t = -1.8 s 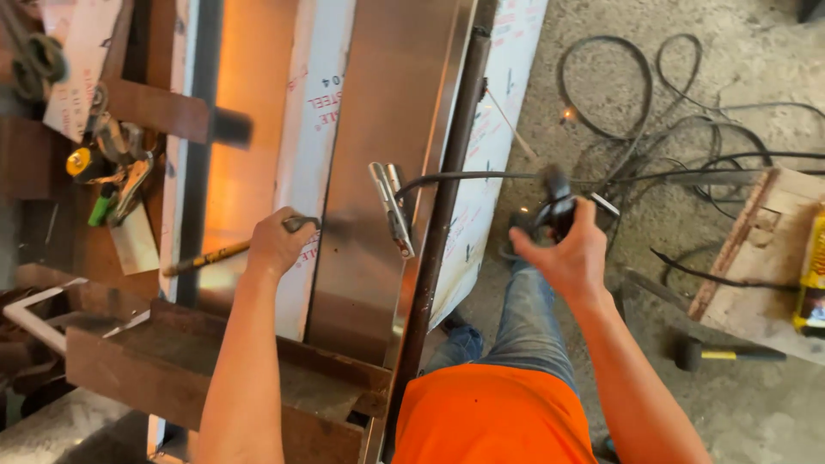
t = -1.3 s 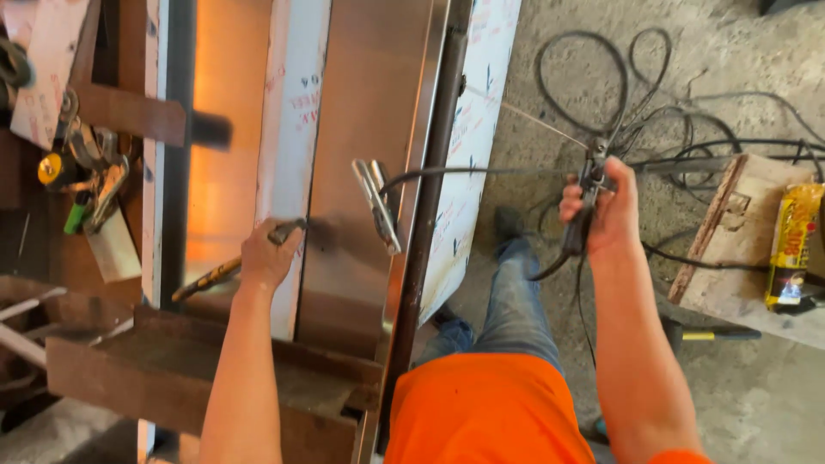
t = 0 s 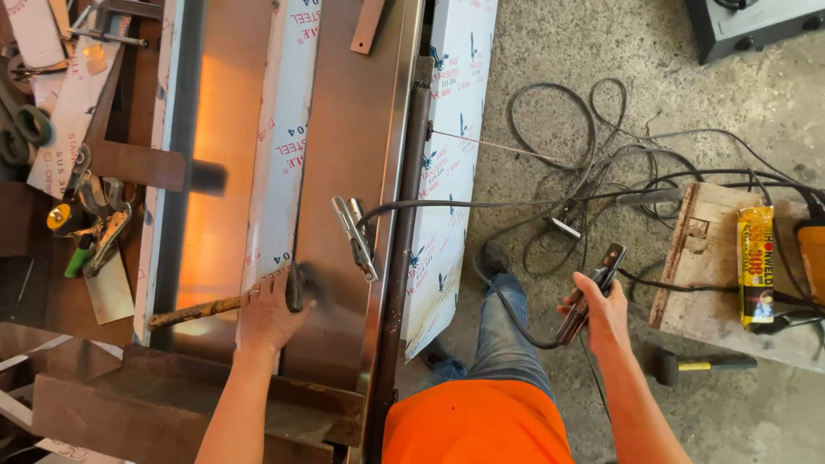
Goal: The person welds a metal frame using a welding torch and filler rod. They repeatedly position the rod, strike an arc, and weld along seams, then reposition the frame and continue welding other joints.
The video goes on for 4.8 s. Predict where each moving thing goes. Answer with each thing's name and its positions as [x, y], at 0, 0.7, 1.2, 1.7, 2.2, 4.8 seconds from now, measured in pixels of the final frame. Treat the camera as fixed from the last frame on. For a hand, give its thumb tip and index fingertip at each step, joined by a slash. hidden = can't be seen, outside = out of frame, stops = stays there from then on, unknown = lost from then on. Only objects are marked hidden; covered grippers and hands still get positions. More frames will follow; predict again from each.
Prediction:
hammer with worn yellow and black handle: [229, 304] [189, 405] stops
dark welding electrode holder: [590, 294] [592, 331] [589, 332] [578, 337] [571, 323] hidden
left hand: [314, 301]/[285, 261] [432, 316]/[421, 303] [559, 396]/[530, 387] [554, 404]/[527, 392] [543, 371]/[530, 368] [640, 152]/[632, 154]
right hand: [579, 275]/[591, 280] [655, 367]/[558, 282] [656, 400]/[570, 302] [607, 390]/[563, 326] [609, 410]/[558, 309] unknown

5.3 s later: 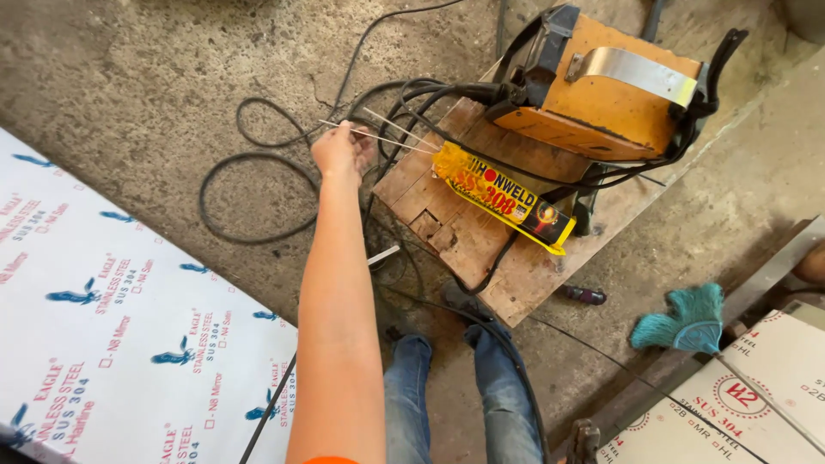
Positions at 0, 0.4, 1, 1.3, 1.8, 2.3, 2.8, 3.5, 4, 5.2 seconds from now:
thin welding rod: [376, 137] [345, 203] outside hidden hidden hidden hidden hidden outside outside
left hand: [348, 122]/[356, 127] [297, 122]/[307, 123] unknown

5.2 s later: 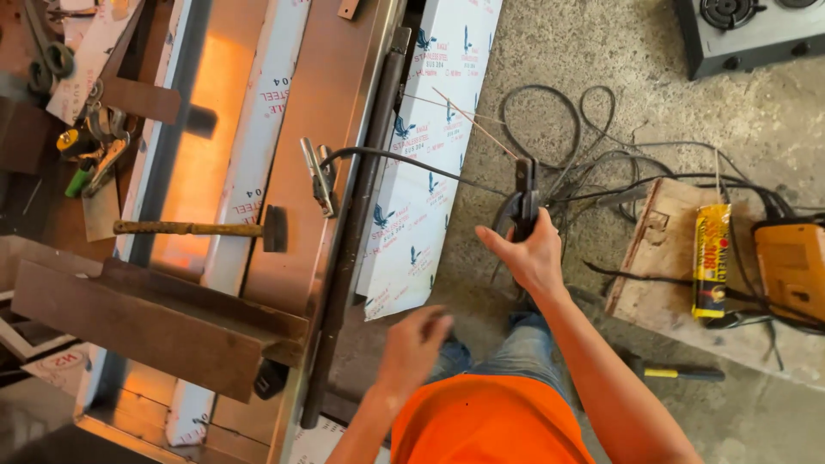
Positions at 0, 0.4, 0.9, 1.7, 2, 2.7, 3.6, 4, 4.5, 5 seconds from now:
hammer with worn yellow and black handle: [206, 229] [206, 229] [206, 229] [206, 229] [224, 197] [200, 126] [201, 123] [197, 92] [183, 97] [173, 92]
dark welding electrode holder: [525, 200] [502, 173] [500, 174] [518, 195] [535, 229] [518, 253] [497, 276] [504, 298] [448, 310] [411, 302]
thin welding rod: [474, 124] [468, 112] [466, 110] [469, 113] [471, 132] [453, 166] [422, 195] [421, 219] [384, 234] [357, 231]
left hand: [448, 321]/[441, 310] [265, 317]/[237, 313] [256, 322]/[243, 321] [250, 281]/[239, 281] [333, 239]/[303, 205] [290, 187]/[266, 160] [287, 202]/[287, 202] [302, 173]/[288, 177] [294, 166]/[281, 171] [292, 161]/[279, 166]
right hand: [483, 231]/[516, 228] [465, 201]/[502, 200] [464, 203]/[500, 200] [481, 219]/[512, 218] [495, 262]/[525, 241] [479, 298]/[506, 263] [461, 318]/[490, 284] [467, 348]/[501, 308] [401, 346]/[452, 316] [375, 325]/[421, 296]

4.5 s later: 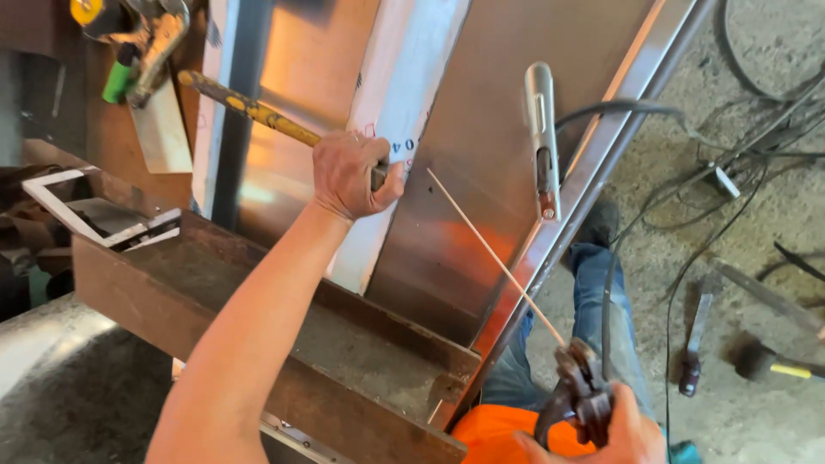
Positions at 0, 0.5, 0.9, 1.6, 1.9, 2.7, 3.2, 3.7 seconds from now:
dark welding electrode holder: [584, 393] [540, 380] [536, 377] [535, 374] [539, 373] [543, 371] stops
thin welding rod: [498, 258] [465, 252] [463, 252] [462, 251] [464, 249] [473, 254] [466, 246] [466, 243]
right hand: [517, 427]/[586, 401] [489, 399]/[554, 374] [488, 401]/[548, 366] [486, 398]/[548, 364] [494, 405]/[553, 365] [489, 395]/[553, 360] [485, 392]/[545, 355] [487, 390]/[547, 357]

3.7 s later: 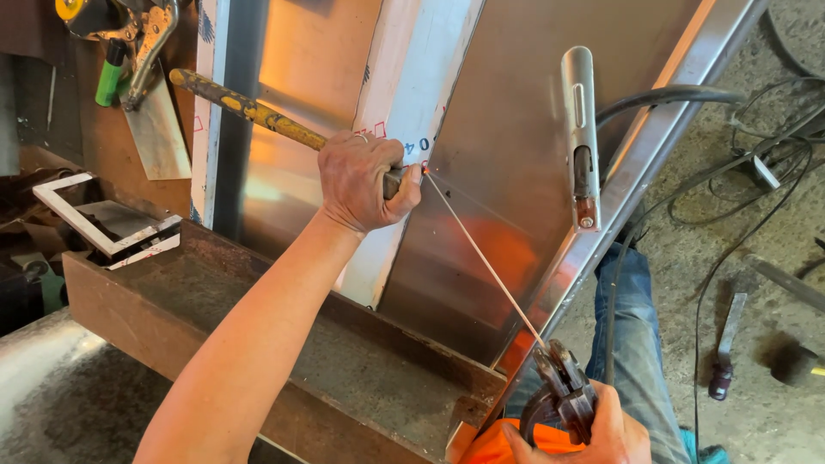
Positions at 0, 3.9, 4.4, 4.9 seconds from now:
hammer with worn yellow and black handle: [286, 126] outside outside outside
left hand: [417, 168]/[393, 172] outside outside/[10, 1] outside

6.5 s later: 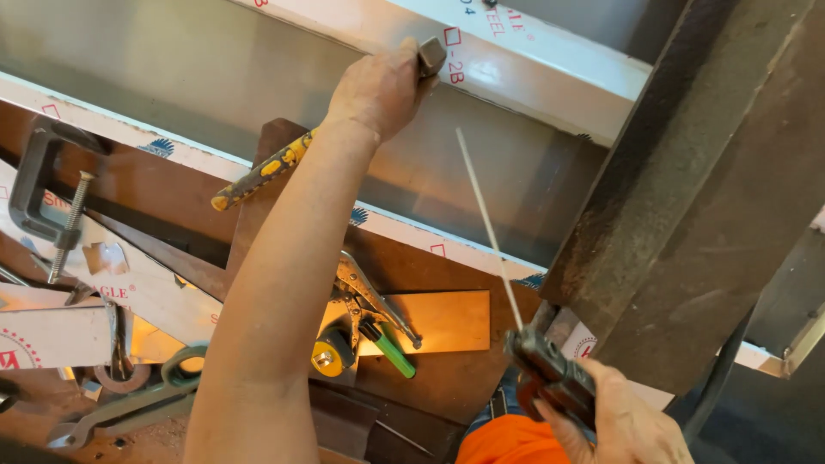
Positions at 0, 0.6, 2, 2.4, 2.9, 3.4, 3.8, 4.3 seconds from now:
hammer with worn yellow and black handle: [316, 135] [309, 73] [331, 91] [312, 66] [325, 62] [333, 71] [331, 63] [338, 60]
dark welding electrode holder: [557, 378] [545, 362] [518, 331] [516, 340] [515, 333] [517, 354] [526, 353] [514, 344]
thin welding rod: [490, 228] [497, 220] [486, 193] [482, 201] [487, 188] [487, 206] [493, 197] [493, 191]
left hand: [432, 77]/[407, 65] [437, 99]/[418, 80] [435, 95]/[430, 83] [451, 49]/[422, 39] [433, 74]/[430, 46] [440, 68]/[436, 51] [468, 26]/[443, 30] [473, 16]/[451, 31]
right hand: [550, 401]/[585, 353] [531, 381]/[573, 347] [507, 358]/[548, 327] [505, 364]/[542, 334] [507, 358]/[550, 325] [511, 368]/[551, 329] [521, 378]/[563, 337] [501, 363]/[540, 333]

